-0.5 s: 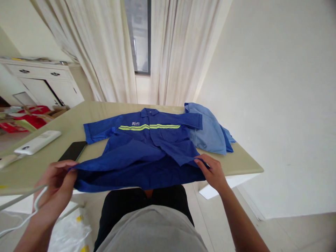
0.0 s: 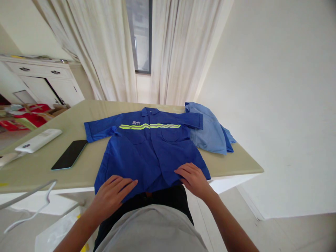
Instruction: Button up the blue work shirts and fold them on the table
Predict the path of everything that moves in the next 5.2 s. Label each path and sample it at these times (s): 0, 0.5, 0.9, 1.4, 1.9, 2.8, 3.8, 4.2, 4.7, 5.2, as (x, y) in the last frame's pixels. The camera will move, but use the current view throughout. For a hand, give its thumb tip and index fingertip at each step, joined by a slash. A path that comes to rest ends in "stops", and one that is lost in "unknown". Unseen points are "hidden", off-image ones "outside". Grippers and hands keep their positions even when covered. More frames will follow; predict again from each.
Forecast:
dark blue work shirt with yellow reflective stripe: (152, 147) (153, 148) (152, 147) (152, 135) (152, 146) (156, 148) (156, 143) stops
left hand: (121, 191)/(137, 182) (143, 212)/(148, 198) (146, 147)/(140, 137) (145, 133)/(144, 126) (147, 150)/(147, 142) (154, 129)/(154, 126) (154, 132)/(155, 133) (154, 131)/(155, 131) (153, 131)/(155, 131) (155, 134)/(157, 132)
right hand: (182, 175)/(174, 172) (173, 195)/(171, 182) (161, 159)/(163, 143) (158, 139)/(160, 132) (150, 133)/(156, 131) (163, 124)/(159, 120) (157, 137)/(156, 132) (156, 134)/(156, 132) (156, 133)/(154, 134) (158, 132)/(158, 132)

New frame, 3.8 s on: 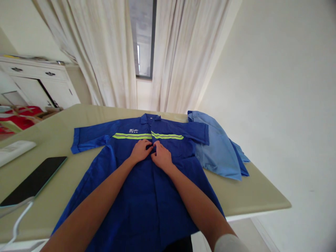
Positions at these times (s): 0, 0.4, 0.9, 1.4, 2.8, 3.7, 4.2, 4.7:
dark blue work shirt with yellow reflective stripe: (153, 160) (153, 159) (152, 159) (154, 160) (150, 154) stops
left hand: (152, 146)/(153, 146) (151, 145)/(153, 145) (150, 145)/(152, 145) (152, 148)/(155, 146) (151, 144)/(150, 145) (150, 149)/(152, 148) (153, 152)/(152, 154) (155, 151)/(152, 153)
right hand: (155, 153)/(153, 146) (153, 149)/(154, 146) (154, 147)/(152, 148) (157, 146)/(156, 146) (151, 155)/(152, 156) (150, 161)/(150, 159) (155, 171)/(156, 165) (154, 168)/(154, 166)

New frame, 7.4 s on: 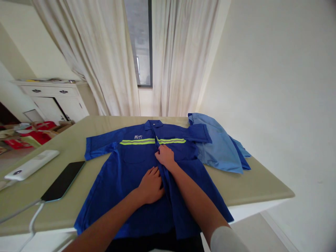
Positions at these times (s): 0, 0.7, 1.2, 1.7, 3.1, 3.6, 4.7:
left hand: (166, 183)/(166, 177) (155, 150)/(157, 150) (155, 150)/(157, 150) (154, 151)/(156, 150) (156, 149)/(158, 150) (154, 149)/(157, 147) (156, 151)/(157, 150)

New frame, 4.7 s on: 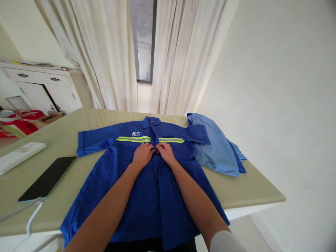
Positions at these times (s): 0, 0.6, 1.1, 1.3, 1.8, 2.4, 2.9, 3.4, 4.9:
dark blue work shirt with yellow reflective stripe: (156, 163) (154, 153) (156, 155) (156, 154) (157, 154) (155, 155) (155, 154) (154, 154) (154, 159)
left hand: (154, 150)/(154, 149) (150, 141)/(150, 141) (154, 159)/(155, 158) (155, 156)/(155, 157) (154, 158)/(155, 158) (152, 158)/(156, 157) (153, 157)/(154, 158) (152, 158)/(153, 156) (152, 161)/(153, 163)
right hand: (156, 147)/(156, 148) (154, 159)/(156, 154) (161, 150)/(160, 151) (159, 151)/(158, 151) (162, 151)/(160, 148) (158, 155)/(158, 154) (156, 155)/(156, 155) (155, 154)/(154, 156) (156, 164)/(153, 162)

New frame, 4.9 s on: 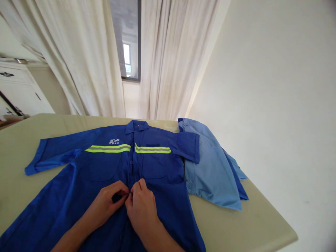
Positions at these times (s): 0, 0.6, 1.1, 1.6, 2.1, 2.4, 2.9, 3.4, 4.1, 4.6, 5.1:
dark blue work shirt with yellow reflective stripe: (130, 189) (130, 189) (131, 187) (133, 187) (134, 185) (135, 184) (134, 183) (132, 183) (129, 185) (128, 191) (126, 192)
left hand: (127, 195)/(128, 196) (126, 193)/(129, 193) (126, 191)/(130, 185) (131, 192)/(131, 185) (132, 192)/(135, 185) (130, 191)/(135, 182) (130, 191)/(134, 182) (130, 191)/(131, 187) (128, 184)/(130, 178) (122, 236)/(127, 226) (127, 234)/(125, 229)
right hand: (133, 196)/(130, 193) (131, 191)/(131, 191) (135, 190)/(132, 189) (133, 190)/(134, 190) (134, 187)/(135, 187) (134, 186)/(135, 185) (134, 183)/(134, 184) (134, 183)/(134, 185) (130, 221)/(129, 217) (137, 215)/(134, 217) (137, 214)/(137, 215)

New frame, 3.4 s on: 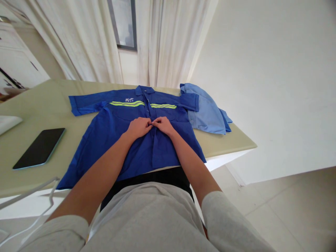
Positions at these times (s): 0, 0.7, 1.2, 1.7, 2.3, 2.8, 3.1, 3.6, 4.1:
left hand: (151, 127)/(151, 126) (149, 123)/(148, 121) (153, 142)/(154, 140) (156, 141)/(153, 140) (154, 141)/(154, 142) (156, 139)/(156, 141) (155, 139)/(154, 141) (154, 139)/(153, 141) (153, 139)/(156, 137)
right hand: (152, 123)/(152, 125) (155, 139)/(154, 137) (159, 136)/(157, 137) (160, 134)/(159, 136) (158, 138)/(157, 139) (159, 137)/(160, 138) (157, 139)/(156, 140) stops

